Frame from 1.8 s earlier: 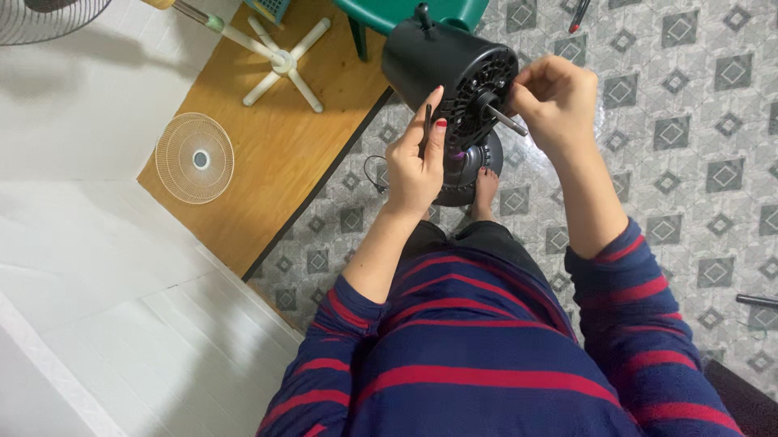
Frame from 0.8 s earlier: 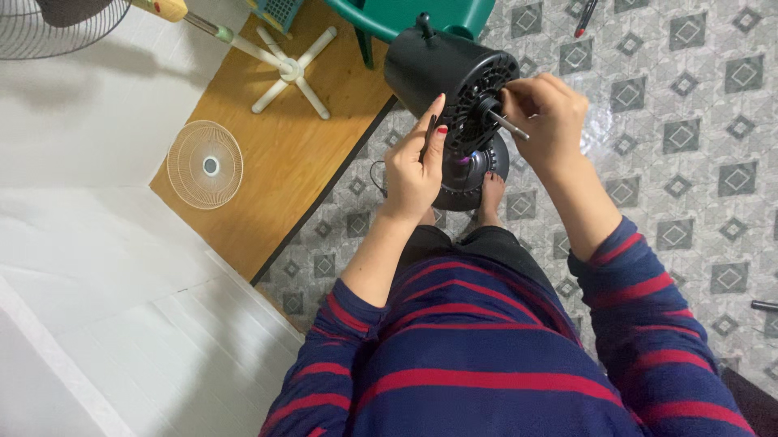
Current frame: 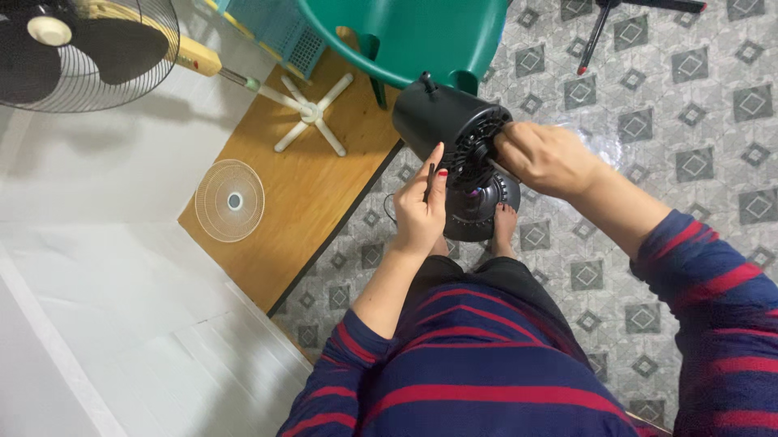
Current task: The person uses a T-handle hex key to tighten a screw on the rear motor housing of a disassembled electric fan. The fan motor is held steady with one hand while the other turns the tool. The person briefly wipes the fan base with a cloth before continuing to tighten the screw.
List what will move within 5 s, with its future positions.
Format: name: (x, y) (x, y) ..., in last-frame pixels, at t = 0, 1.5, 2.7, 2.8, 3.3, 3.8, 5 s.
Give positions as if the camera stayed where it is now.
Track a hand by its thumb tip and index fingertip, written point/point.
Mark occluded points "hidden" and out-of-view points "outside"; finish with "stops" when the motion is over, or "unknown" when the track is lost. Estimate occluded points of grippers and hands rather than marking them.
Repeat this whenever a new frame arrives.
T-handle wrench: (429, 186) (502, 231) (582, 235) (588, 236) (581, 230) (574, 223) (561, 211)
small metal screw: hidden (555, 197) hidden hidden hidden (663, 434) (663, 434)
left hand: (443, 171)/(443, 157) (524, 195)/(544, 197) (617, 187)/(627, 207) (621, 192)/(630, 213) (618, 187)/(625, 206) (607, 177)/(616, 198) (592, 176)/(597, 196)
right hand: (502, 160)/(501, 144) (581, 206)/(563, 191) (666, 433)/(660, 432) (660, 434)/(657, 424) (647, 432)/(651, 423) (647, 428)/(649, 418) (690, 414)/(689, 408)

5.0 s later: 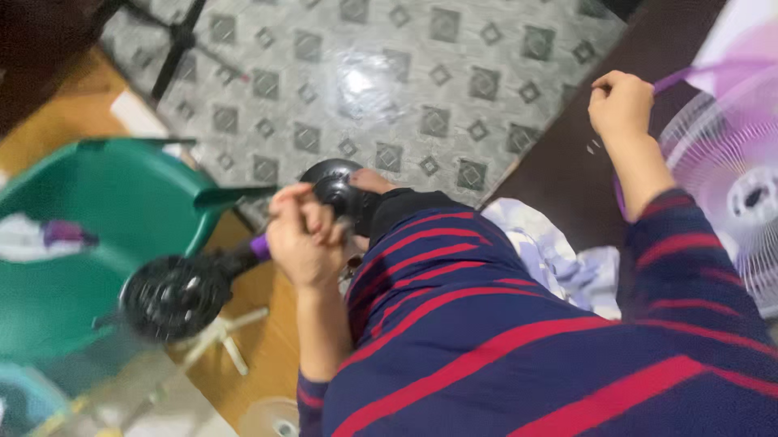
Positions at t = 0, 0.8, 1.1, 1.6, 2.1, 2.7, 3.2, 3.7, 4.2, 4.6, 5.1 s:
T-handle wrench: (310, 228) (328, 259) (281, 230) (238, 246) (239, 235) (239, 234) (237, 233) (224, 249) (199, 258) (199, 256) (199, 248)
left hand: (283, 199)/(305, 193) (284, 265)/(302, 245) (261, 311)/(276, 276) (227, 315)/(255, 257) (188, 317)/(150, 323) (180, 294)/(164, 274) (179, 292)/(164, 273) (177, 297)/(167, 272) (184, 295)/(145, 284) (198, 266)/(183, 263) (192, 270)/(174, 272)
right hand: (599, 87)/(594, 83) (362, 256)/(350, 249) (287, 228)/(289, 235) (241, 247)/(247, 245) (238, 240)/(245, 238) (236, 239)/(245, 238) (234, 237)/(242, 234) (225, 252)/(232, 248) (206, 246)/(193, 252) (205, 243)/(189, 257) (212, 248)/(184, 236)

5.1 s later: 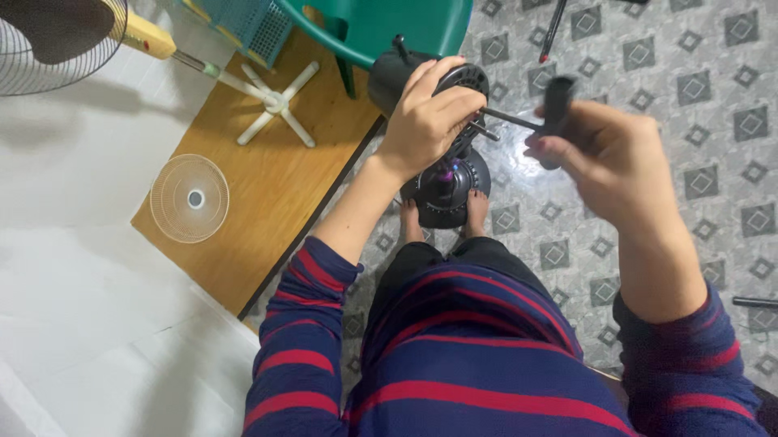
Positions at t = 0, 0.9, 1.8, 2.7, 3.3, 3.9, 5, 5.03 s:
T-handle wrench: (532, 126) (529, 118) (526, 118) (517, 130) (510, 138) (506, 146) stops
left hand: (478, 109)/(481, 94) (472, 108)/(468, 97) (467, 105)/(466, 96) (472, 115)/(475, 107) (490, 150)/(517, 157) (503, 147)/(511, 130) (499, 138)/(516, 123) (498, 137)/(515, 123)
right hand: (541, 142)/(544, 109) (555, 144)/(543, 116) (553, 149)/(539, 126) (537, 143)/(552, 117) (528, 179)/(505, 162) (521, 181)/(543, 149) (524, 172)/(537, 138) (525, 178)/(531, 148)

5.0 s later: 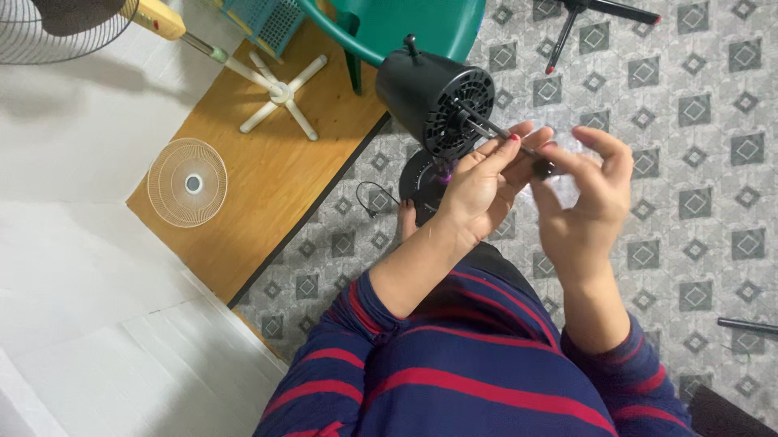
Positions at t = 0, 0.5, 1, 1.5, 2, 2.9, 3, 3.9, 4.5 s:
T-handle wrench: (524, 148) (520, 151) (524, 151) (521, 157) (520, 152) (523, 163) (523, 164) (515, 162) (510, 152)
left hand: (512, 140)/(530, 128) (498, 132)/(515, 123) (499, 128)/(516, 120) (497, 131)/(511, 123) (495, 131)/(514, 124) (493, 131)/(509, 126) (493, 131)/(509, 126) (484, 125)/(499, 120) (482, 119)/(498, 117)
right hand: (538, 180)/(549, 150) (562, 198)/(556, 157) (553, 213)/(526, 188) (558, 203)/(534, 168) (568, 208)/(541, 185) (548, 218)/(520, 180) (548, 219)/(517, 187) (548, 215)/(514, 177) (527, 191)/(540, 171)

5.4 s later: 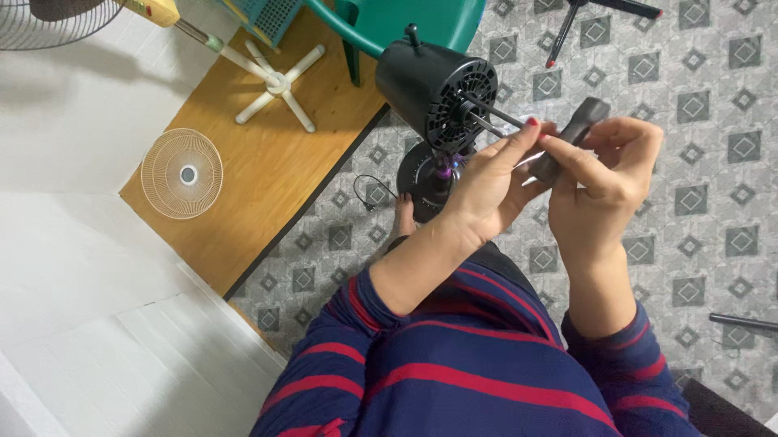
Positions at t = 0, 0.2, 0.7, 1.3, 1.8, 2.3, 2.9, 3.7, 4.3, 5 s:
T-handle wrench: (543, 134) (544, 137) (547, 124) (522, 154) (519, 160) (520, 166) (526, 164) (517, 165) (522, 152) (515, 153)
left hand: (530, 131)/(549, 135) (541, 164)/(549, 154) (515, 149)/(546, 143) (530, 158)/(541, 158) (529, 172)/(540, 164) (531, 173)/(539, 163) (521, 165)/(530, 160) (514, 162)/(523, 149) (509, 147)/(521, 141) (514, 153)/(525, 138)
right hand: (563, 151)/(547, 141) (568, 155)/(550, 143) (557, 157)/(546, 138) (546, 190)/(567, 165) (534, 195)/(543, 170) (563, 210)/(599, 163) (541, 191)/(543, 169) (589, 196)/(578, 183) (537, 180)/(545, 159) (528, 190)/(541, 169)

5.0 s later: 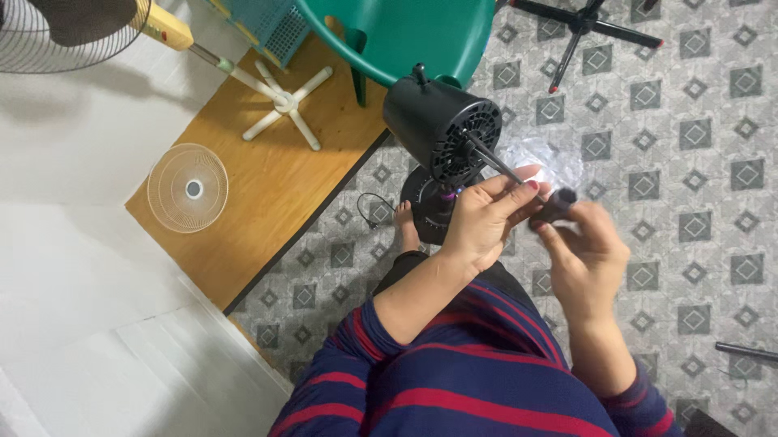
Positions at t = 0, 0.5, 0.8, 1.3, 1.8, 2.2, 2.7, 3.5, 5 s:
T-handle wrench: (528, 188) (541, 196) (548, 180) (554, 187) (544, 188) (550, 181) (562, 175) (573, 178) (576, 177)
left hand: (527, 189)/(537, 173) (536, 193)/(546, 185) (539, 178)/(552, 170) (546, 184)/(560, 174) (530, 180)/(546, 174) (530, 177)/(548, 168) (474, 145)/(483, 116) (478, 142)/(487, 122) (448, 144)/(423, 107)
right hand: (541, 225)/(554, 206) (560, 216)/(567, 197) (560, 207)/(580, 185) (592, 220)/(582, 194) (561, 216)/(568, 187) (558, 203)/(571, 191) (591, 203)/(590, 183) (593, 200)/(607, 179) (585, 201)/(611, 184)

